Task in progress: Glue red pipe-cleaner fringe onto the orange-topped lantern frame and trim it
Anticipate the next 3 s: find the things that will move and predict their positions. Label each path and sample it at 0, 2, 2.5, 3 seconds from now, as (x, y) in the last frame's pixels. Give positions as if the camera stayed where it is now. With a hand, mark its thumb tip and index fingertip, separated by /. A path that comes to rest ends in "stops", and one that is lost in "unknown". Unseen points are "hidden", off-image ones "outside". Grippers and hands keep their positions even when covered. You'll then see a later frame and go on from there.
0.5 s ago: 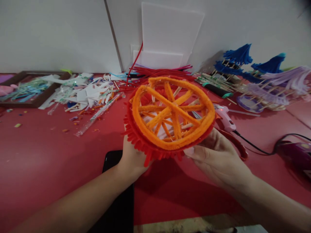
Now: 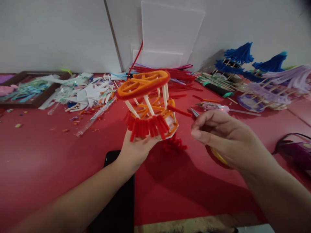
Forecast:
orange lantern frame with red fringe: (148, 107) (164, 116) (166, 116) (151, 110)
left hand: (166, 132)/(160, 125) (171, 133)/(169, 123) (176, 138)/(175, 132) (166, 129)/(160, 118)
right hand: (191, 135)/(194, 128) (191, 140)/(185, 140) (195, 146)/(191, 143) (200, 136)/(203, 131)

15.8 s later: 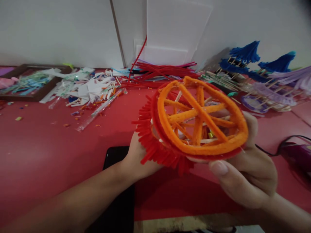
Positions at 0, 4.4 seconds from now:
orange lantern frame with red fringe: (190, 124) (152, 106)
left hand: (191, 146)/(191, 127) (167, 133)/(156, 118)

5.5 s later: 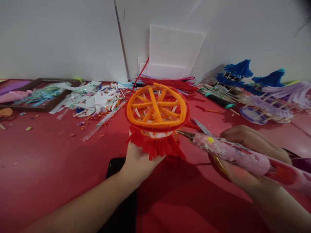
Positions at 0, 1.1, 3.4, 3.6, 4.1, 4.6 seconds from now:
pink hot glue gun: (243, 157) (245, 157) hidden (236, 164) (234, 175) (227, 165)
left hand: (177, 146)/(160, 138) (173, 144)/(160, 138) (172, 147)/(158, 137) (172, 147)/(159, 138) (174, 145)/(164, 136) (179, 147)/(170, 132)

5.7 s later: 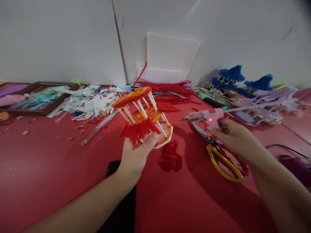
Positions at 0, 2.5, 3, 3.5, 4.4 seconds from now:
orange lantern frame with red fringe: (142, 117) (172, 129) (176, 131) (164, 122) (149, 118)
pink hot glue gun: (209, 118) (218, 136) stops
right hand: (208, 128)/(214, 132) (189, 158)/(191, 147) (189, 160)/(193, 143) (190, 151)/(188, 143) (185, 148)/(185, 145)

